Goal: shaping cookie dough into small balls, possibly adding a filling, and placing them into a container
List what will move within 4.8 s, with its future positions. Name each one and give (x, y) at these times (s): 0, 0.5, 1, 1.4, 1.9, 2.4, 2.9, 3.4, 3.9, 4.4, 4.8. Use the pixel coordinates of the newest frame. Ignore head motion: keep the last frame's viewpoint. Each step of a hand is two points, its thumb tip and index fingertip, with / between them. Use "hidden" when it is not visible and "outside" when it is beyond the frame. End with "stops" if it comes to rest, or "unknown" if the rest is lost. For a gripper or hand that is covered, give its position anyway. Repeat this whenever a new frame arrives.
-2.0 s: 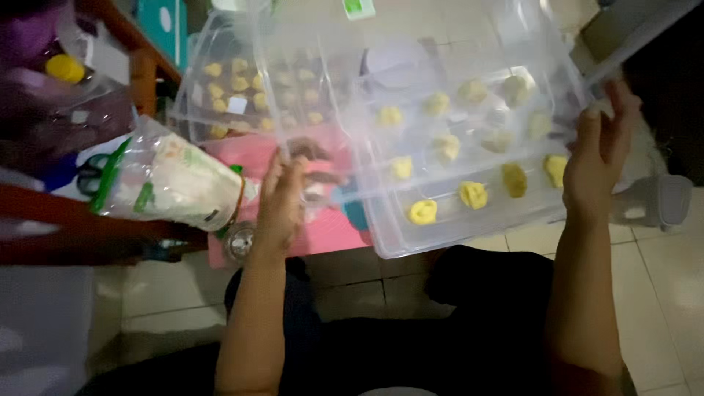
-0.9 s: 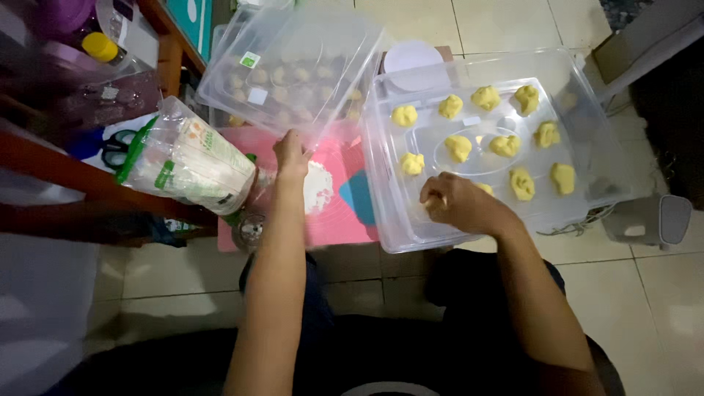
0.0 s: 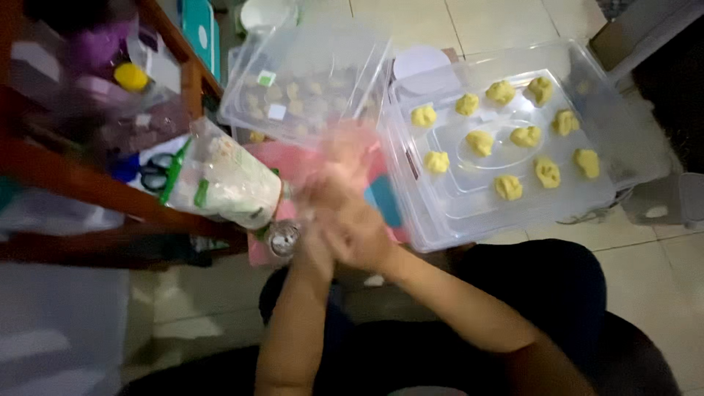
yellow dough ball: hidden hidden (342, 178) (343, 178) (345, 179) (343, 191) (334, 207) (355, 190) (351, 182) (338, 206) (354, 181)
left hand: (308, 151)/(318, 148) (307, 146)/(344, 125) (276, 155)/(317, 128) (280, 154)/(321, 127) (319, 156)/(364, 135) (298, 152)/(340, 133) (303, 152)/(348, 132) (325, 148)/(362, 138) (310, 144)/(355, 130) (332, 133)/(376, 133) (308, 144)/(347, 139)
right hand: (335, 188)/(333, 164) (315, 161)/(306, 154) (328, 179)/(333, 159) (301, 178)/(336, 152) (316, 187)/(320, 166) (324, 198)/(328, 178) (316, 209)/(330, 176) (325, 187)/(337, 160) (332, 195)/(343, 160) (318, 207)/(326, 176) (329, 185)/(336, 160)

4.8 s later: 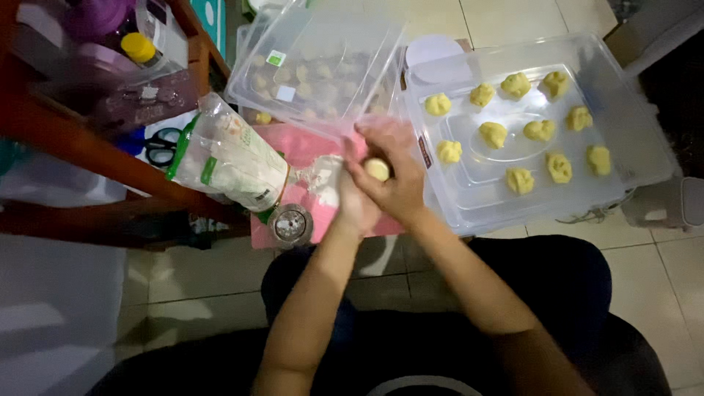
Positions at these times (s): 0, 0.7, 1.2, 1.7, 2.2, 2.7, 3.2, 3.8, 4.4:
yellow dough ball: (376, 169) (365, 198) (377, 175) (365, 180) (359, 202) (375, 179) (365, 175) (373, 175) (376, 170)
left hand: (328, 130)/(368, 127) (344, 134)/(393, 120) (345, 146)/(374, 123) (325, 138)/(367, 119) (325, 136)/(368, 119) (341, 135)/(378, 127) (310, 137)/(358, 108) (333, 134)/(375, 122) (343, 136)/(368, 154)
right hand: (348, 172)/(358, 147) (342, 200)/(355, 164) (341, 179)/(356, 142) (344, 192)/(357, 159) (335, 208)/(351, 172) (341, 180)/(360, 143) (345, 191)/(357, 163) (343, 183)/(354, 152) (350, 178)/(361, 148)

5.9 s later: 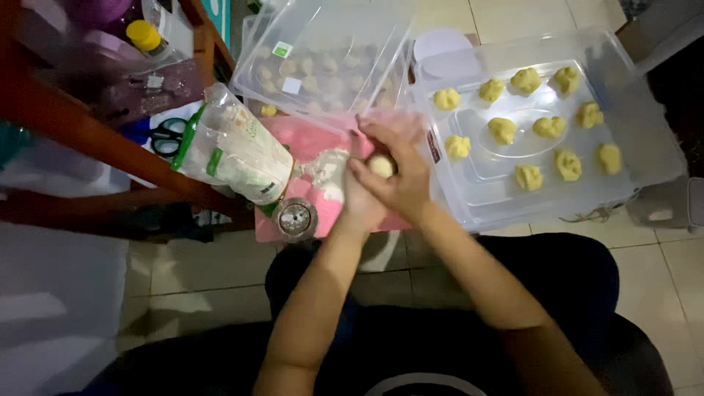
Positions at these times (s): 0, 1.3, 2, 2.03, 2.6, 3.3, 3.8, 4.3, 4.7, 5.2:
yellow dough ball: (381, 166) (364, 194) (365, 172) (371, 166) (372, 169) (412, 188) (453, 157) (451, 161) (455, 157) (454, 165)
left hand: (351, 136)/(386, 127) (341, 128)/(397, 111) (324, 126)/(372, 100) (334, 123)/(381, 103) (326, 130)/(380, 102) (376, 144)/(431, 111) (435, 137)/(463, 142) (431, 139)/(461, 150) (444, 148)/(450, 128) (438, 145)/(448, 130)
right hand: (347, 170)/(359, 140) (336, 193)/(345, 158) (347, 187)/(355, 151) (346, 176)/(353, 140) (341, 190)/(341, 160) (404, 212)/(403, 165) (449, 175)/(457, 136) (456, 159)/(450, 143) (499, 149)/(472, 126) (459, 161)/(456, 149)

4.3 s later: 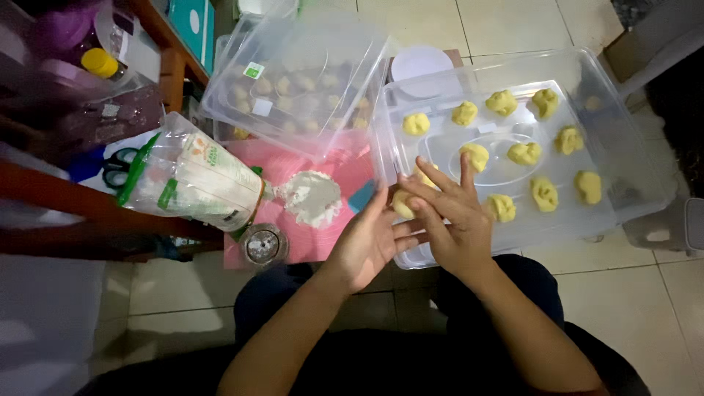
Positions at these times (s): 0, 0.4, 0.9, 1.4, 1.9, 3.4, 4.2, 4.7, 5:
yellow dough ball: (404, 202) (409, 198) (408, 206) (405, 198) (401, 207) (396, 198) (412, 184) (391, 176) (317, 187)
left hand: (381, 178)/(416, 189) (393, 190)/(406, 164) (387, 186)/(406, 165) (388, 187)/(404, 164) (388, 185)/(413, 174) (385, 194)/(401, 180) (347, 183)/(403, 159) (335, 215)/(369, 167) (207, 179)/(231, 132)
right hand: (408, 201)/(400, 183) (443, 198)/(419, 169) (412, 203)/(408, 190) (405, 211)/(404, 171) (411, 207)/(401, 188) (394, 213)/(400, 202) (418, 195)/(421, 164) (397, 190)/(409, 162) (320, 196)/(321, 178)

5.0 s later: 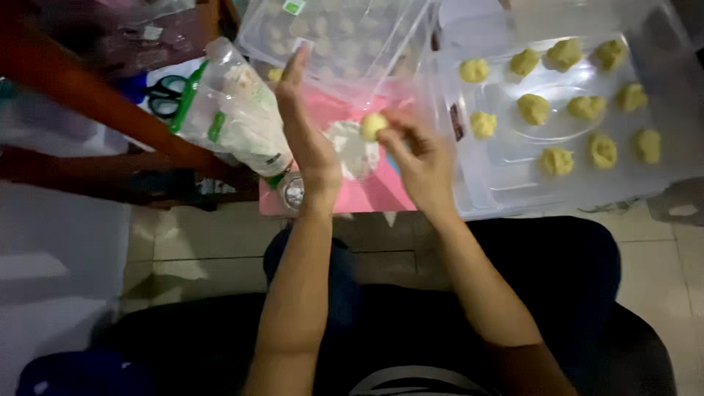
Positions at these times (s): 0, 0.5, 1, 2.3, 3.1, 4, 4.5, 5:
yellow dough ball: (374, 126) hidden hidden (494, 169) stops
yellow dough ball: (483, 124) (483, 124) (483, 124) (483, 124) (471, 127) (383, 160) (386, 134) (373, 146)
left hand: (287, 96)/(306, 50) (262, 70)/(293, 51) (269, 70)/(300, 55) (342, 78)/(361, 73) (361, 80)/(375, 78) (358, 102)/(406, 90) (321, 108)/(361, 129) (321, 100)/(368, 79)
right hand: (383, 134)/(384, 114) (339, 143)/(342, 146) (335, 148)/(333, 150) (497, 166)/(499, 154) (468, 139)/(459, 122) (361, 134)/(357, 123) (360, 128)/(388, 110) (343, 153)/(346, 141)

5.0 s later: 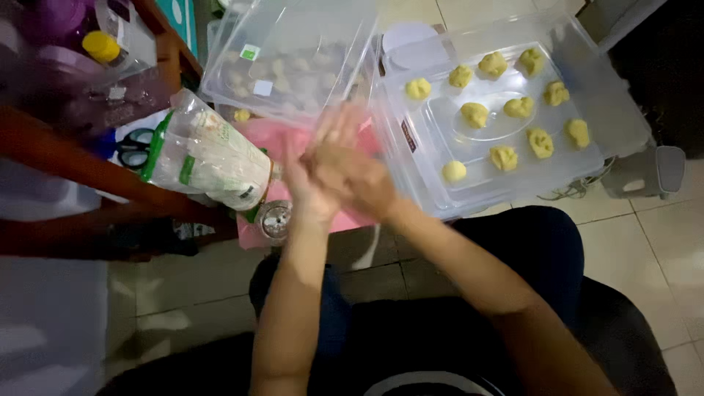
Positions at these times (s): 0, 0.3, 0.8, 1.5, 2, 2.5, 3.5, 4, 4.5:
yellow dough ball: (339, 165) (333, 173) (342, 167) (354, 159) (337, 194) (346, 173) (339, 192) (354, 163) (343, 175)
left hand: (285, 131)/(326, 108) (285, 132)/(328, 104) (304, 121)/(348, 103) (304, 129)/(344, 106) (297, 117)/(344, 105) (293, 127)/(344, 101) (293, 133)/(341, 103) (310, 124)/(356, 98) (298, 131)/(336, 106)
right hand: (312, 175)/(312, 165) (317, 170)/(318, 155) (317, 189)/(317, 176) (329, 161)/(332, 144) (311, 195)/(313, 174) (317, 177)/(332, 139) (323, 201)/(336, 162) (317, 168)/(327, 135) (324, 188)/(331, 154)

